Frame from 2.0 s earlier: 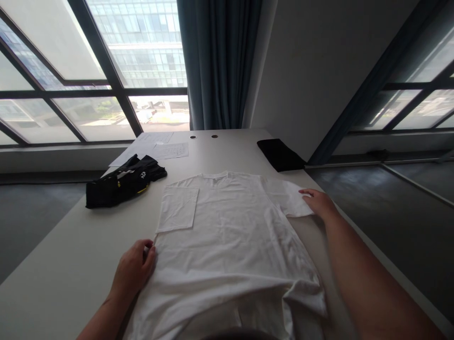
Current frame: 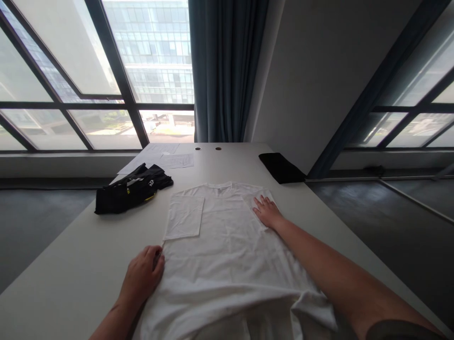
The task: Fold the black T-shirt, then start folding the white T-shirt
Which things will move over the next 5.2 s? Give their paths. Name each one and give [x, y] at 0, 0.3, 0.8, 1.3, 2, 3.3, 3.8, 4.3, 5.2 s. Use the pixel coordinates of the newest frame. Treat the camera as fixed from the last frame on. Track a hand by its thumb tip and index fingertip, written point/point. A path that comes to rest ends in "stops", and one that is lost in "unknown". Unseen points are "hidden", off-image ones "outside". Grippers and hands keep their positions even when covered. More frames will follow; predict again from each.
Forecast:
white T-shirt: [228, 250] [225, 249] [223, 241] [223, 234] [225, 232] [224, 228] stops
left hand: [161, 256]/[161, 254] [162, 256]/[162, 247] [168, 239]/[169, 227] [171, 231]/[172, 222] [169, 230]/[171, 222] [169, 230]/[170, 217] [168, 226]/[167, 215] [169, 225]/[174, 215] [167, 227]/[168, 217]
right hand: [253, 208]/[254, 199] [233, 198]/[236, 189] [233, 190]/[237, 183] [233, 183]/[236, 178] [239, 179]/[238, 178] [234, 177]/[238, 171] [250, 180]/[253, 173] [271, 224]/[269, 212] [290, 233]/[287, 221]

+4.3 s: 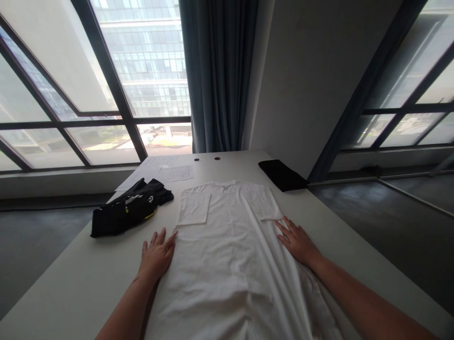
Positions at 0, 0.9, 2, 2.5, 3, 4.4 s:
white T-shirt: [228, 236] [228, 236] [231, 243] [230, 241] [231, 242] [230, 246]
left hand: [172, 243]/[176, 232] [169, 247]/[170, 235] [210, 249]/[208, 238] [197, 248]/[195, 233] [203, 250]/[193, 239] [216, 311]/[219, 286]
right hand: [280, 236]/[275, 223] [300, 245]/[295, 232] [256, 244]/[254, 228] [252, 248]/[249, 232] [258, 250]/[260, 231] [274, 258]/[274, 241]

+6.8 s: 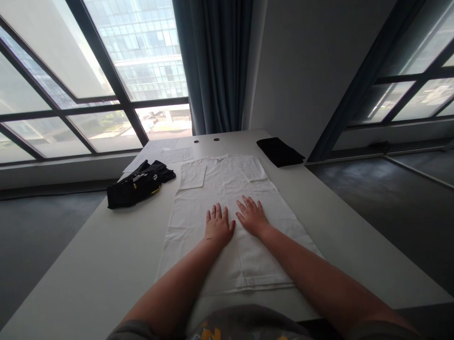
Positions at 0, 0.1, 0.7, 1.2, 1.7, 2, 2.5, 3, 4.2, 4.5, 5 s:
left hand: [233, 220]/[225, 206] [236, 228]/[227, 212] [208, 250]/[210, 233] [187, 262]/[190, 243] [174, 270]/[179, 253] [165, 277]/[172, 259] [161, 277]/[164, 280] [160, 270]/[155, 287] [190, 211]/[183, 202] stops
right hand: [237, 212]/[237, 201] [239, 220]/[238, 207] [264, 231]/[261, 216] [280, 237]/[280, 221] [287, 238]/[286, 223] [288, 238]/[287, 224] [299, 230]/[307, 219] [235, 236]/[235, 220] [226, 239]/[229, 220] [197, 219]/[202, 204] [208, 221]/[208, 208]

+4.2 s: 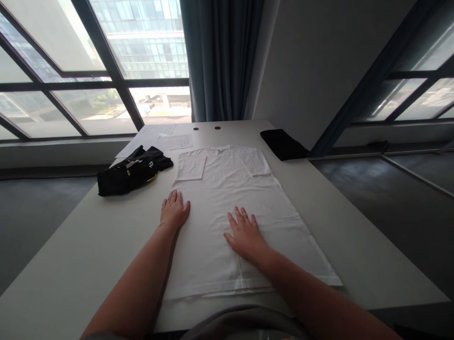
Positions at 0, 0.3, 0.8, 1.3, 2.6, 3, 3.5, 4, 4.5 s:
right hand: [225, 231]/[228, 213] [195, 211]/[200, 195] [206, 213]/[206, 199] [228, 197]/[231, 186] [231, 186]/[240, 176] [212, 180]/[223, 171] [212, 190]/[219, 179] stops

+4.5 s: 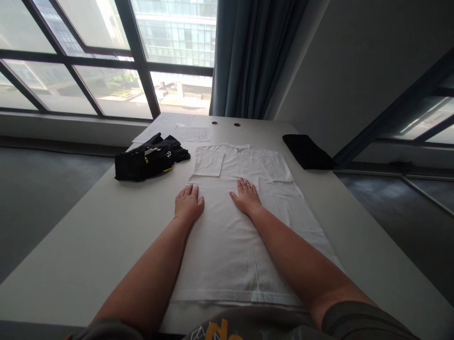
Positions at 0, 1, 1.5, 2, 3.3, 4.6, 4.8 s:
right hand: [231, 192]/[238, 181] [229, 182]/[237, 173] unknown

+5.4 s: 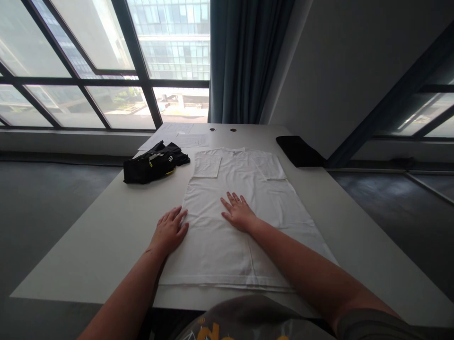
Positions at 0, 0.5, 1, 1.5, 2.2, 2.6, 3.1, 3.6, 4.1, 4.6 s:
left hand: [186, 223]/[187, 211] [183, 220]/[187, 211] [184, 222]/[187, 211] [184, 222]/[187, 211] [183, 221]/[186, 211] [183, 222]/[187, 212] [184, 222]/[187, 212] [176, 220]/[178, 203] [179, 219]/[185, 209] [180, 218]/[185, 210]
right hand: [222, 213]/[221, 199] [198, 269]/[187, 251] [236, 197]/[241, 185] [259, 203]/[261, 191] [261, 191]/[262, 183] [224, 178]/[228, 170] [208, 199]/[213, 186] [182, 242]/[184, 220] [195, 278]/[184, 253] [251, 238]/[245, 222]

